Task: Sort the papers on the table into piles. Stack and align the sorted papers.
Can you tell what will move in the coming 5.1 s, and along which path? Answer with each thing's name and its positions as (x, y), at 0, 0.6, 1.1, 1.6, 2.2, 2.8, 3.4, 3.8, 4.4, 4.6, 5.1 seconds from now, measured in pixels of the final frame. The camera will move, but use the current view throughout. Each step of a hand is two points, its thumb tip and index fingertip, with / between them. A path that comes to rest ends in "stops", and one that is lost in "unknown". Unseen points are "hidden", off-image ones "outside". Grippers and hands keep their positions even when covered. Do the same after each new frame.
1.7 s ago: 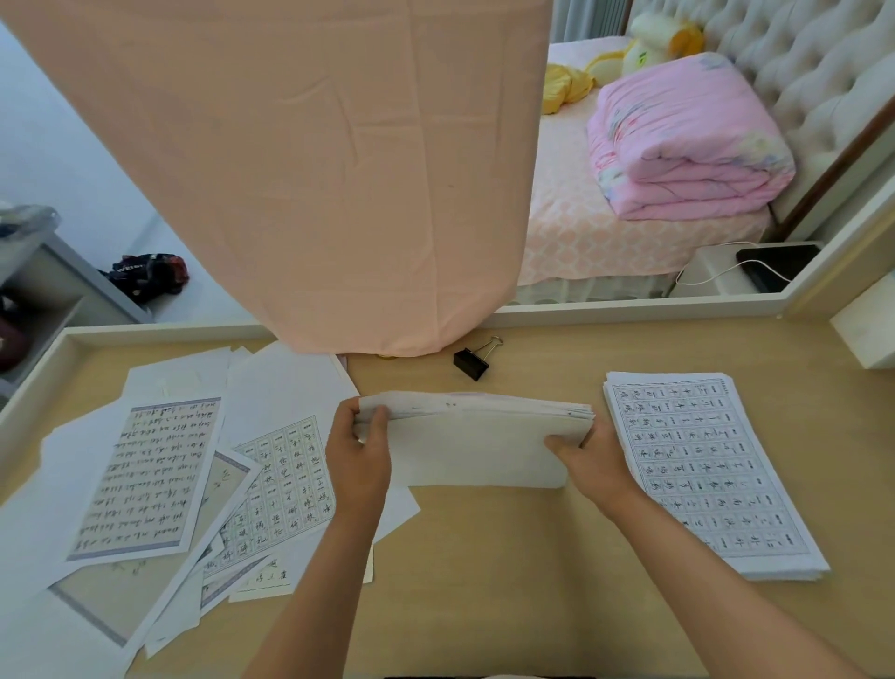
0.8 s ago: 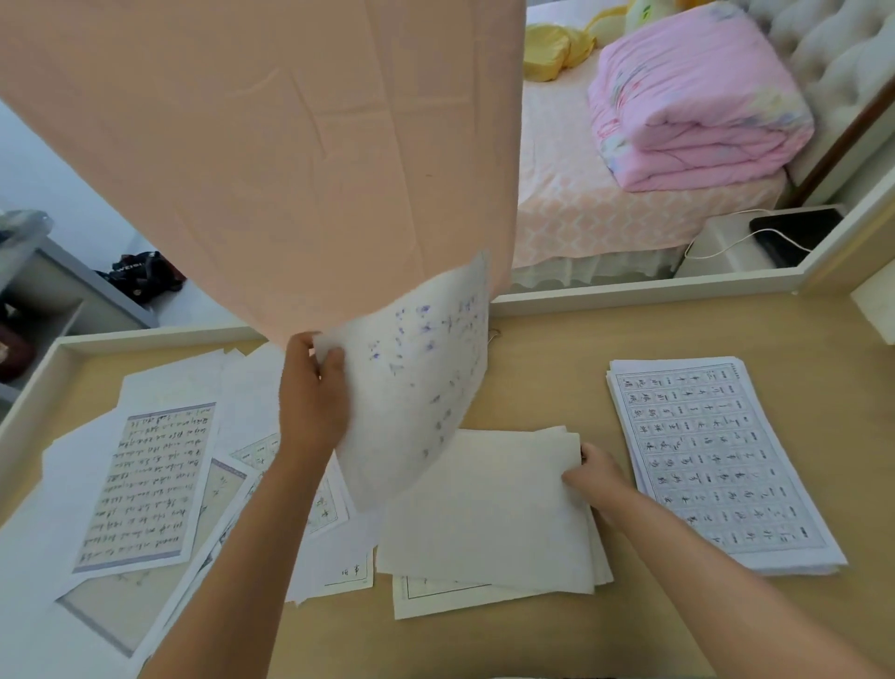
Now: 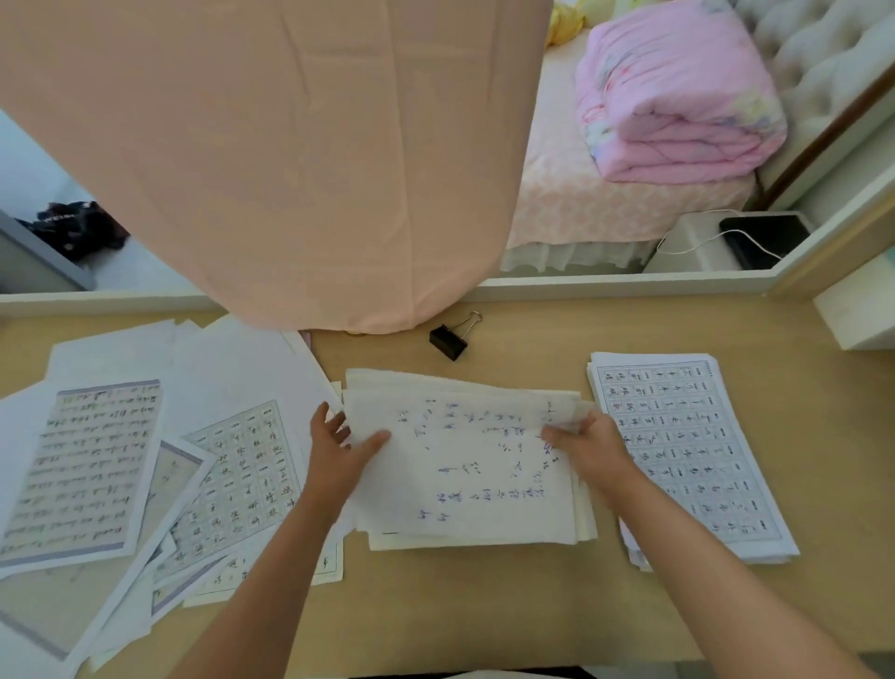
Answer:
stack of papers with sparse blue writing: (466, 462) (457, 417) (463, 407) (482, 396) (472, 419) (594, 446) (674, 460) (667, 445) (667, 445) (667, 445) hidden
purple-bordered calligraphy sheet: (81, 472) (81, 472) (81, 472) (81, 472) (81, 472) (81, 472) (81, 472) (81, 472) (81, 472) (81, 472) (101, 484)
left hand: (384, 433)/(333, 402) (355, 385)/(354, 379) (346, 375)/(351, 367) (427, 377)/(418, 373) (413, 440)/(395, 414) (536, 423)/(549, 413) (670, 455)/(657, 435) (628, 423)/(587, 397) (306, 480)/(296, 455) (184, 529)/(158, 503) (133, 551)/(127, 540)
right hand: (543, 434)/(541, 420) (540, 425)/(551, 385) (541, 400)/(540, 386) (559, 372)/(603, 324) (512, 466)/(542, 420) (680, 441)/(670, 402) (738, 449)/(749, 416) (717, 427)/(717, 386) (377, 480)/(365, 467) (283, 493)/(280, 476) (245, 483)/(280, 452)

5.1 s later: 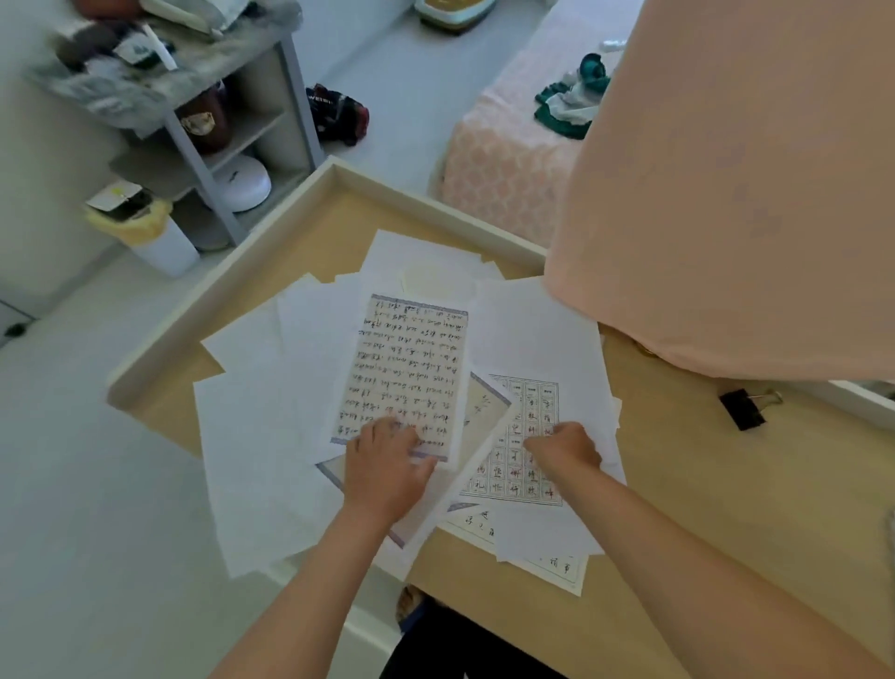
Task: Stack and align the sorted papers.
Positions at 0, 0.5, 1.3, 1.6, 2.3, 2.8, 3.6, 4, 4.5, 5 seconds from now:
purple-bordered calligraphy sheet: (403, 375) (410, 392) (465, 431) (434, 488) (448, 472) (429, 469) (406, 442) (406, 467) (349, 451) (345, 394)
left hand: (432, 455)/(417, 439) (357, 413)/(297, 400) (353, 471)/(369, 440) (401, 490)/(397, 464) (376, 437)/(353, 400) (365, 433)/(372, 430) (306, 400)/(316, 372) (261, 398)/(247, 361) (241, 350)/(250, 357) (208, 273)/(229, 278)
right hand: (529, 445)/(555, 430) (445, 393)/(484, 365) (523, 416)/(512, 394) (490, 481)/(486, 444) (496, 472)/(504, 446) (445, 454)/(482, 455) (417, 434)/(436, 422) (427, 437)/(433, 422) (378, 405)/(371, 404) (361, 370)/(371, 359)

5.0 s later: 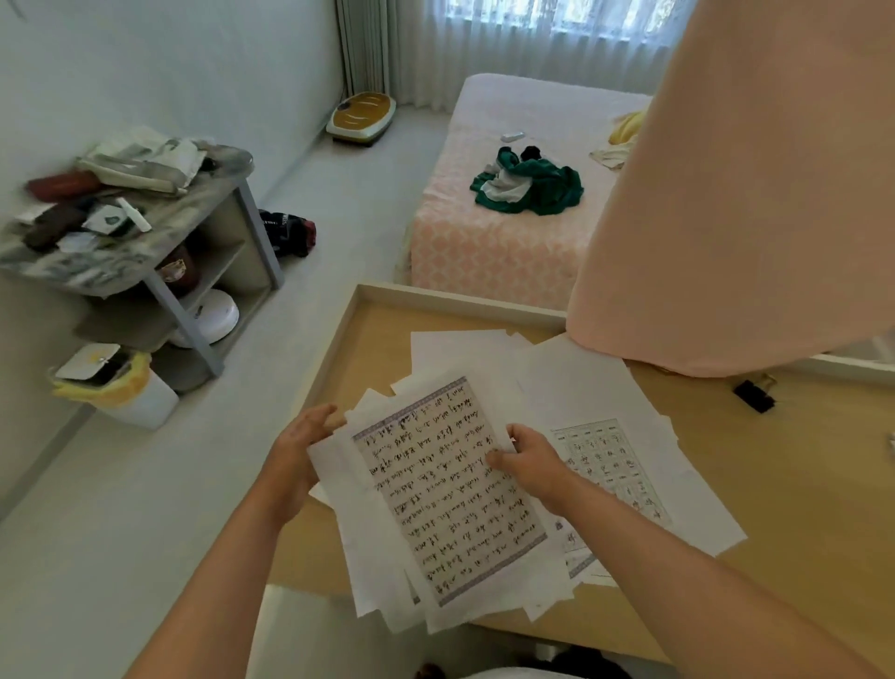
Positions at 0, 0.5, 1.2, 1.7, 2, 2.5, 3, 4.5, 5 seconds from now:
purple-bordered calligraphy sheet: (450, 487) (506, 451) (494, 454) (544, 471) (629, 502) (635, 505) (615, 496) hidden hidden
sheet with green handwriting: hidden hidden hidden (424, 447) (424, 447) (437, 455) (436, 490) (667, 521) (648, 498)
blank cream sheet: hidden hidden hidden hidden hidden hidden (472, 591) (509, 545) (498, 533)
left hand: (334, 411)/(345, 411) (459, 425)/(439, 426) (448, 441)/(418, 433) (520, 426)/(501, 422) (534, 451)/(517, 417) (544, 491)/(547, 432) (506, 449)/(505, 433) (553, 473)/(525, 418) (524, 439)/(511, 402)
right hand: (486, 458)/(486, 446) (537, 432)/(539, 422) (517, 422)/(517, 409) (554, 447)/(560, 430) (663, 493)/(670, 482) (675, 499)/(680, 485) (654, 484)/(651, 471) (717, 506)/(707, 484) (675, 474)/(699, 438)

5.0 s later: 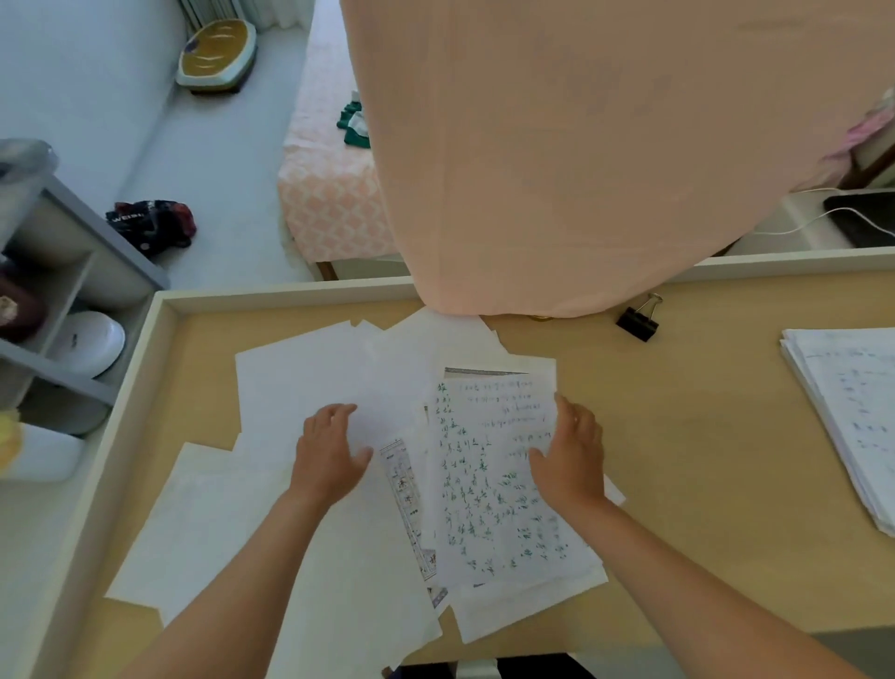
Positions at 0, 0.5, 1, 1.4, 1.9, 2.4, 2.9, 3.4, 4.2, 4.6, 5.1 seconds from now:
sheet with green handwriting: (506, 483) (400, 536) stops
blank cream sheet: (343, 567) (336, 565) (274, 584) (263, 583) (380, 535) (397, 541) (311, 509) (290, 445) (245, 572) (266, 593) (245, 616)
blank white sheet: (224, 546) (224, 546) (235, 545) (244, 545) (255, 544) (222, 558) (214, 566) (176, 578) (137, 550) (145, 595) (140, 563)
left hand: (368, 449)/(351, 408) (284, 563)/(220, 554) (223, 574)/(217, 558) (210, 564)/(216, 548) (243, 563)/(174, 533) (155, 570)/(162, 573) (153, 569)/(105, 549) (207, 526)/(258, 509) (172, 612)/(141, 625) outside/(137, 664) (144, 641)/(136, 630)
right hand: (533, 449)/(557, 402) (374, 508)/(395, 461) (317, 522)/(327, 503) (306, 522)/(306, 501) (372, 462)/(360, 471) (362, 477)/(354, 469) (329, 426)/(313, 434) (321, 398)/(330, 389) (245, 495)/(229, 495) (249, 525)/(246, 461) (240, 556)/(235, 480)

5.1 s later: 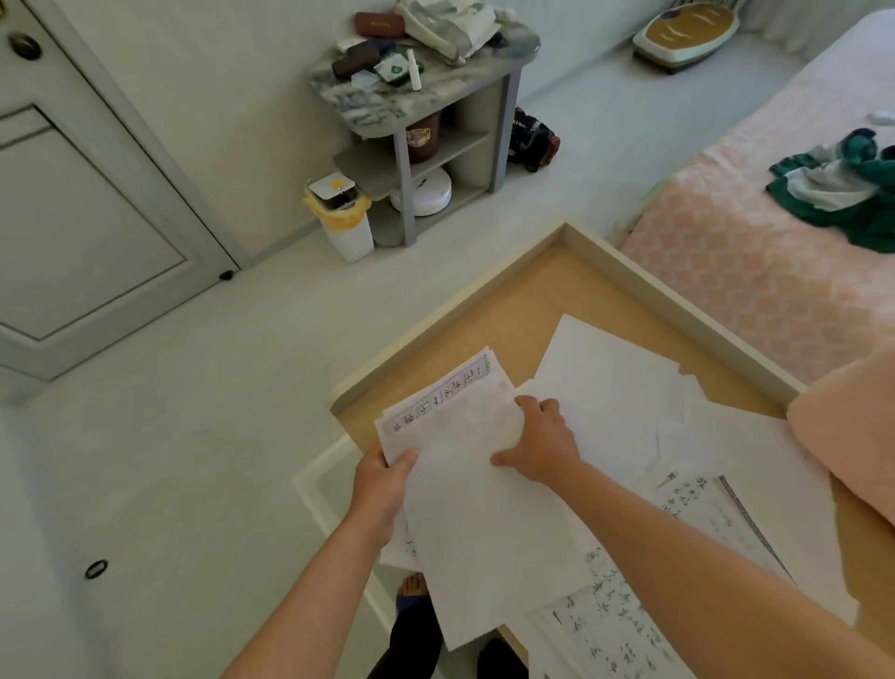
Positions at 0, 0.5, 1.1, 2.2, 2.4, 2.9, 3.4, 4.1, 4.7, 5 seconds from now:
blank cream sheet: (482, 511) (529, 448) (555, 480) (618, 503) (584, 491) (566, 481) (577, 527) hidden hidden hidden
blank white sheet: (436, 395) (528, 319) (578, 368) (643, 396) (585, 380) (623, 404) (623, 404) hidden hidden hidden
blank off-white sheet: (449, 379) (449, 379) (463, 431) (524, 484) hidden hidden hidden hidden hidden hidden
sheet with dense blue handwriting: (436, 523) (436, 523) (436, 523) (436, 523) (450, 511) (455, 497) (467, 395) (563, 460) (562, 457) (534, 460)
left hand: (414, 450)/(413, 437) (441, 404)/(421, 376) (445, 407)/(429, 393) (470, 361)/(475, 352) (436, 444)/(428, 425) (423, 497)/(420, 495) (439, 322)/(444, 331) (513, 437)/(517, 429) (512, 434)/(484, 412) (509, 435)/(478, 408)
right hand: (489, 458)/(519, 400) (571, 430)/(578, 415) (563, 483)/(553, 431) (583, 446)/(576, 434) (642, 462)/(637, 453) (528, 514)/(530, 456) (501, 412)/(522, 348) (614, 476)/(629, 467) (607, 471)/(628, 457) (577, 467)/(585, 449)

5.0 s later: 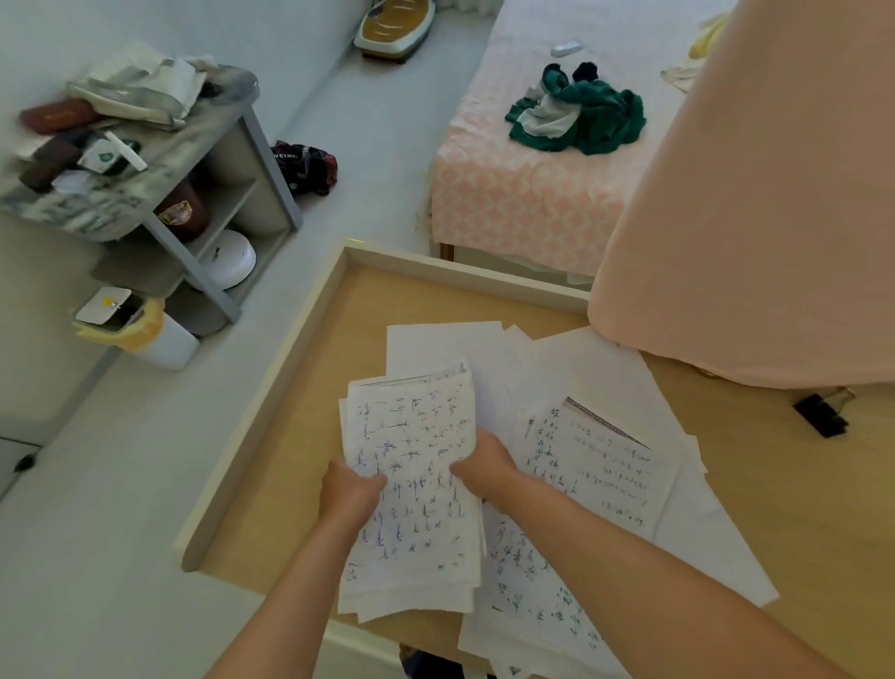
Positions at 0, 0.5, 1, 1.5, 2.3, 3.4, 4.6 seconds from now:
sheet with dense blue handwriting: (413, 487) (537, 486) (573, 520) (549, 518) (743, 503) outside (891, 531)
left hand: (385, 475)/(348, 465) (478, 453)/(478, 434) (520, 501)/(487, 452) (509, 500)/(485, 462) (666, 453)/(657, 424) (819, 485)/(780, 441) (776, 484)/(766, 454)
right hand: (455, 467)/(457, 444) (582, 483)/(590, 466) (617, 532)/(644, 515) (588, 518)/(626, 505) (787, 520)/(799, 505) outside (877, 536)/(888, 492)

